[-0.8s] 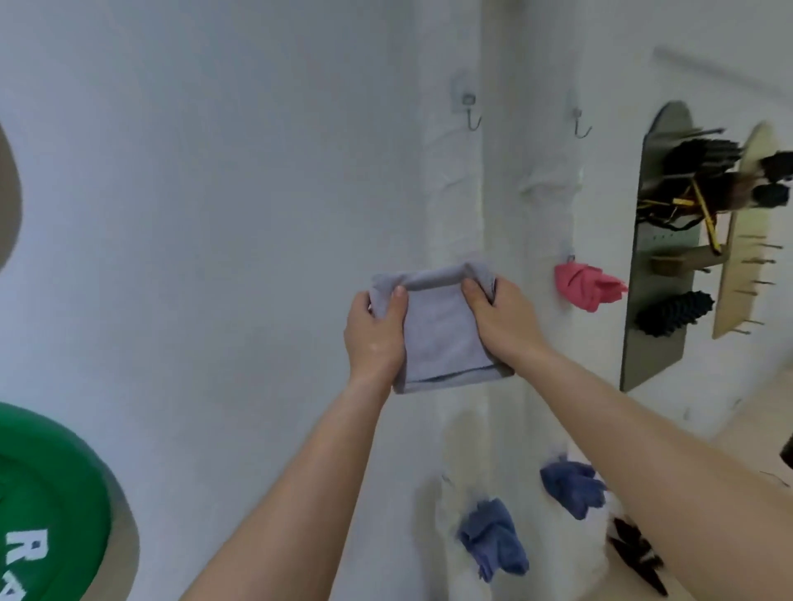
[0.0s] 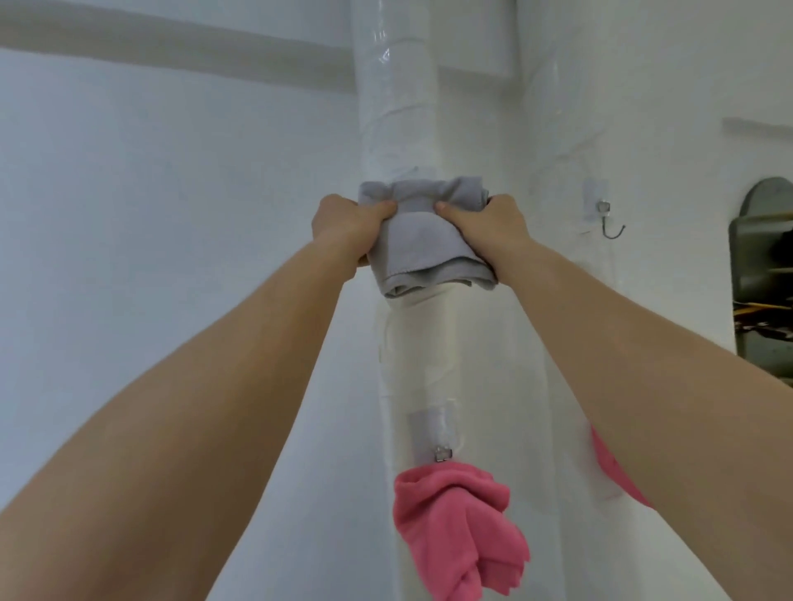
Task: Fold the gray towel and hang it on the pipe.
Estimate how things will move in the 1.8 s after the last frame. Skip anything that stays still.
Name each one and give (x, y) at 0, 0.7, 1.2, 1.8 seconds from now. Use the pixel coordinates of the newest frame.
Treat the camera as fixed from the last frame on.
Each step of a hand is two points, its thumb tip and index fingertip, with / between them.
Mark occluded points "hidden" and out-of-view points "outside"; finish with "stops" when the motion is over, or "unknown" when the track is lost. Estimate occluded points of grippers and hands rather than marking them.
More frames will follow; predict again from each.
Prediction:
left hand: (397, 203)/(375, 218) (425, 259)/(412, 224) (413, 241)/(412, 222) (422, 237)/(413, 211)
right hand: (432, 202)/(455, 215) (436, 264)/(441, 229) (437, 258)/(431, 250) (444, 237)/(432, 220)

